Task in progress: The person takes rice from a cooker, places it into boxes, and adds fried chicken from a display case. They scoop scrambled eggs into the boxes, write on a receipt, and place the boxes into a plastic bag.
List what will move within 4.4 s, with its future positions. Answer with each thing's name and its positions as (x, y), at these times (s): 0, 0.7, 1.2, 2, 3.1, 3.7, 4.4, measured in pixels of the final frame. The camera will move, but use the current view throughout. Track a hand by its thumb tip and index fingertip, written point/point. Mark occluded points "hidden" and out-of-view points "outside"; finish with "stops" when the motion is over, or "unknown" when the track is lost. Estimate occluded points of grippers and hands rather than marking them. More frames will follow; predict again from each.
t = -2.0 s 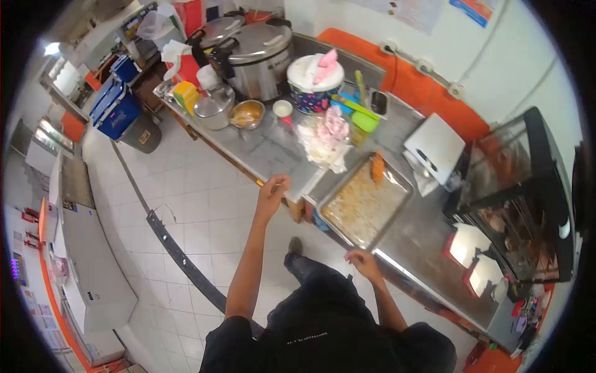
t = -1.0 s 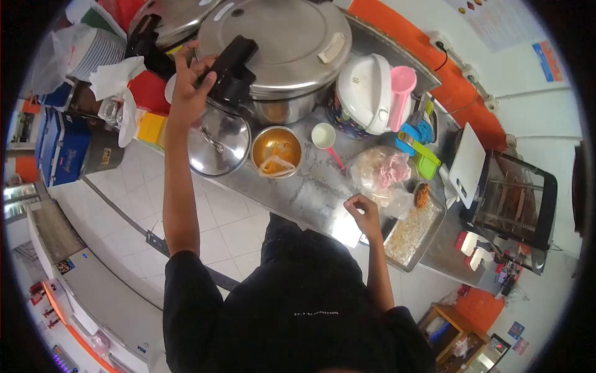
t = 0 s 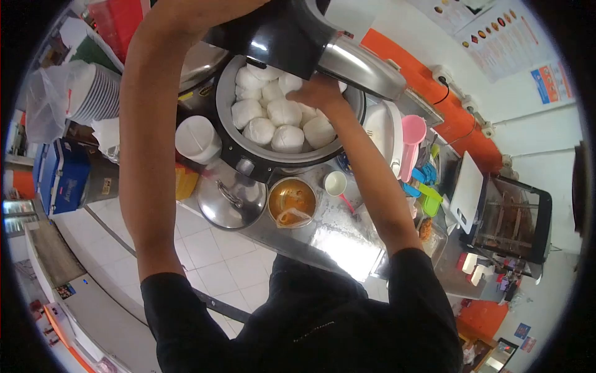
steel rice cooker lid: (326, 48) (333, 50) (333, 68) (331, 100) (328, 106) stops
wrapped white rice ball: hidden (281, 107) (304, 184) (468, 272) hidden hidden hidden
white-handled knife: hidden hidden hidden hidden (453, 213) (453, 216) (454, 233)
left hand: outside outside (242, 21)/outside (263, 169)/(258, 167) (399, 282)/(407, 274) (393, 297)/(398, 293) (376, 300)/(379, 296)
right hand: (287, 97)/(296, 61) (263, 104)/(278, 68) (303, 215)/(308, 143) (473, 270)/(473, 267) (468, 271)/(468, 272) (455, 223)/(451, 222) (454, 249)/(458, 245)

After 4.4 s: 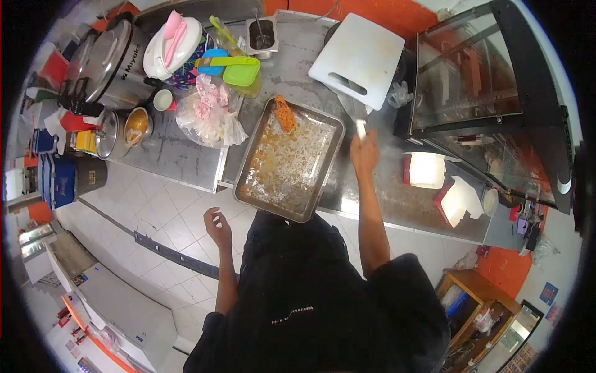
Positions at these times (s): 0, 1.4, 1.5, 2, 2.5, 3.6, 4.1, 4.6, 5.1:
white-handled knife: (357, 117) (297, 145) (294, 137) hidden hidden (360, 166) (361, 136) stops
left hand: (220, 216)/(217, 209) (256, 154)/(257, 150) (252, 160)/(253, 156) (242, 163)/(244, 159) (240, 162)/(241, 159) (246, 163)/(247, 160) (252, 171)/(253, 168) (294, 150)/(297, 145) (369, 143)/(371, 136)
right hand: (357, 138)/(368, 133) (313, 165)/(321, 168) (305, 155)/(318, 158) (272, 132)/(285, 128) (246, 112)/(250, 103) (366, 204)/(373, 193) (376, 140)/(384, 128) (403, 82)/(403, 79) (392, 111)/(390, 106)

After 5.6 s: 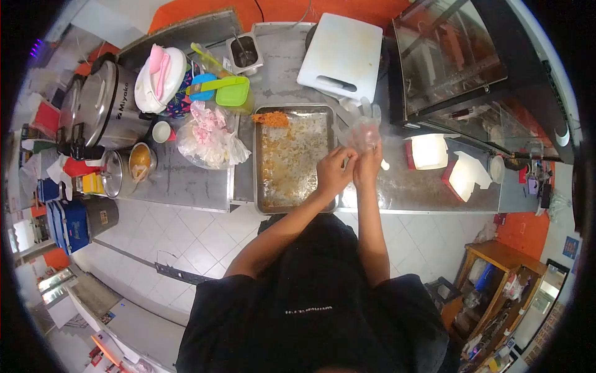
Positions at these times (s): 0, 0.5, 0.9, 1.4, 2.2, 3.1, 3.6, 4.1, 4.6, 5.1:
fried chicken piece: (272, 119) (272, 119) (267, 120) (298, 128) (432, 144) (434, 153) stops
fried chicken piece: hidden hidden hidden hidden (478, 125) (453, 109) (451, 110) (477, 178) (466, 184) (463, 187)
left hand: (355, 158)/(353, 156) (325, 186)/(324, 183) (271, 185)/(272, 178) (232, 203)/(235, 198) (456, 137)/(453, 117) (441, 188)/(443, 178) (409, 186)/(410, 181) (420, 183)/(420, 179) (430, 183)/(431, 177) (429, 165)/(417, 142)
right hand: (372, 136)/(370, 125) (358, 124)/(333, 113) (269, 129)/(269, 111) (287, 138)/(300, 123) (435, 146)/(440, 137) (439, 100)/(441, 101) (448, 114)/(443, 119) (481, 189)/(478, 189) (473, 189)/(472, 192) (423, 148)/(424, 136)

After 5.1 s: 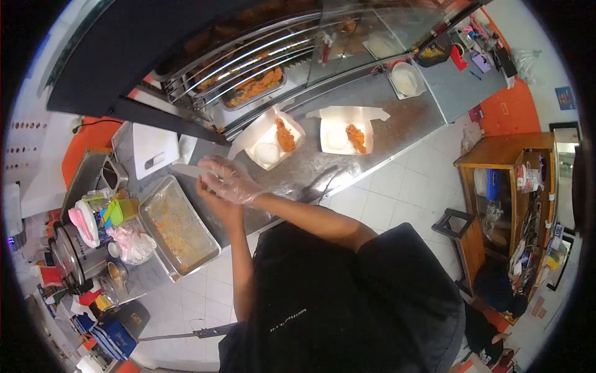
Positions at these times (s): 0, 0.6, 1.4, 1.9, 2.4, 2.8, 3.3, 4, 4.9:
wrapped white rice ball: (267, 154) (267, 154) (267, 154) (267, 154) (267, 154) (267, 154) (286, 154) (430, 122) (450, 91)
wrapped white rice ball: (336, 138) (336, 138) (336, 138) (336, 138) (336, 138) (336, 138) (375, 138) (454, 98) (468, 83)
fried chicken piece: (285, 137) (285, 137) (285, 137) (285, 137) (285, 137) (285, 137) (308, 138) (445, 118) (459, 88)
fried chicken piece: (356, 138) (356, 138) (356, 138) (356, 138) (356, 138) (356, 138) (391, 134) (465, 99) (476, 80)
red and white takeaway box: (272, 141) (272, 141) (272, 141) (272, 141) (272, 141) (272, 140) (290, 139) (434, 117) (453, 91)
red and white takeaway box: (346, 131) (346, 131) (346, 131) (346, 131) (346, 131) (346, 132) (382, 136) (458, 96) (470, 84)
sliding glass display door: (368, 45) (368, 45) (268, 76) (254, 68) (254, 68) (254, 68) (254, 68) (254, 68) hidden
paper receipt: hidden outside outside outside (316, 184) (250, 156) (280, 156) (441, 107) (454, 47)
left hand: (235, 181)/(202, 175) (161, 205)/(141, 200) (231, 192)/(222, 175) (259, 187)/(249, 170) (285, 176)/(285, 164) (249, 151)/(250, 154) (273, 156)/(274, 169) (417, 115)/(417, 130) (437, 58)/(428, 56)
right hand: (206, 179)/(204, 163) (307, 91)/(322, 72) (220, 139)/(227, 103) outside (314, 197)/(305, 193) (370, 139)/(372, 139) (405, 133)/(403, 130) (472, 101)/(469, 98) (475, 35)/(468, 35)

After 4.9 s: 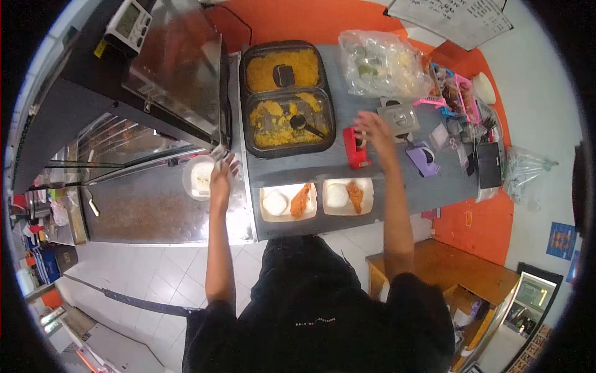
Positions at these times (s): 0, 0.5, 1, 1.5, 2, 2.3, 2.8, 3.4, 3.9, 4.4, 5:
paper receipt: (220, 154) (232, 139) (222, 128) (222, 124) (226, 129) (231, 134) (236, 145) (237, 147) (238, 150) (243, 149) (246, 150)
tinted food warmer lid: (287, 97) (286, 96) (281, 76) (270, 4) (273, 3) (275, 25) stops
black scoop: (304, 124) (304, 124) (304, 124) (304, 124) (304, 124) (304, 124) (284, 103) (265, 105) (283, 120) (291, 117) (289, 108)
left hand: (222, 161)/(226, 153) (237, 141)/(243, 136) (225, 125)/(232, 111) (230, 128)/(231, 116) (239, 145)/(241, 139) (244, 144)/(242, 142) (250, 149)/(248, 145) (252, 148)/(250, 144) (254, 149)/(252, 147) (259, 154)/(260, 152) (263, 155)/(263, 155)
right hand: (369, 115)/(360, 114) (343, 107)/(339, 118) (329, 127)/(336, 101) outside outside (303, 111)/(311, 111) (285, 119)/(284, 116) (280, 116)/(273, 112) (299, 129)/(289, 125) (309, 127)/(300, 122) (300, 124)/(297, 121)

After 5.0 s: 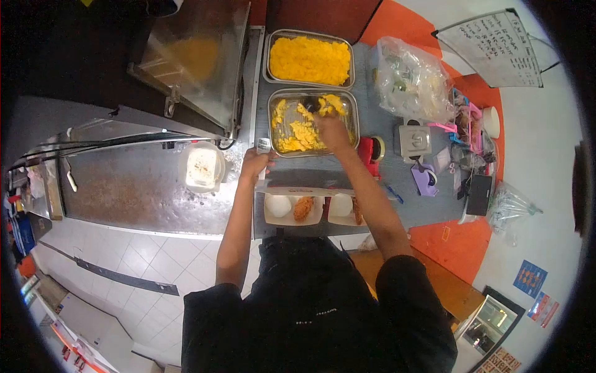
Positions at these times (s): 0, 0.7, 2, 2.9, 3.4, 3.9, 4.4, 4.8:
paper receipt: (264, 150) (262, 149) (263, 145) (262, 145) (260, 143) (229, 206) (246, 212) (241, 217)
black scoop: (312, 105) (298, 136) (293, 132) (288, 134) (294, 127) (326, 223) (317, 214) (319, 213)
left hand: (274, 152)/(274, 151) (273, 151)/(273, 149) (277, 144)/(275, 141) (276, 141)/(273, 141) (272, 137)/(271, 137) (240, 201)/(242, 197) (254, 209)/(254, 209) (251, 213)/(252, 216)
right hand: (321, 126)/(317, 121) (302, 156)/(301, 154) (308, 129)/(304, 132) (300, 136)/(294, 131) (311, 128)/(305, 126) (346, 226)/(341, 224) (331, 229)/(327, 220) (335, 227)/(330, 222)

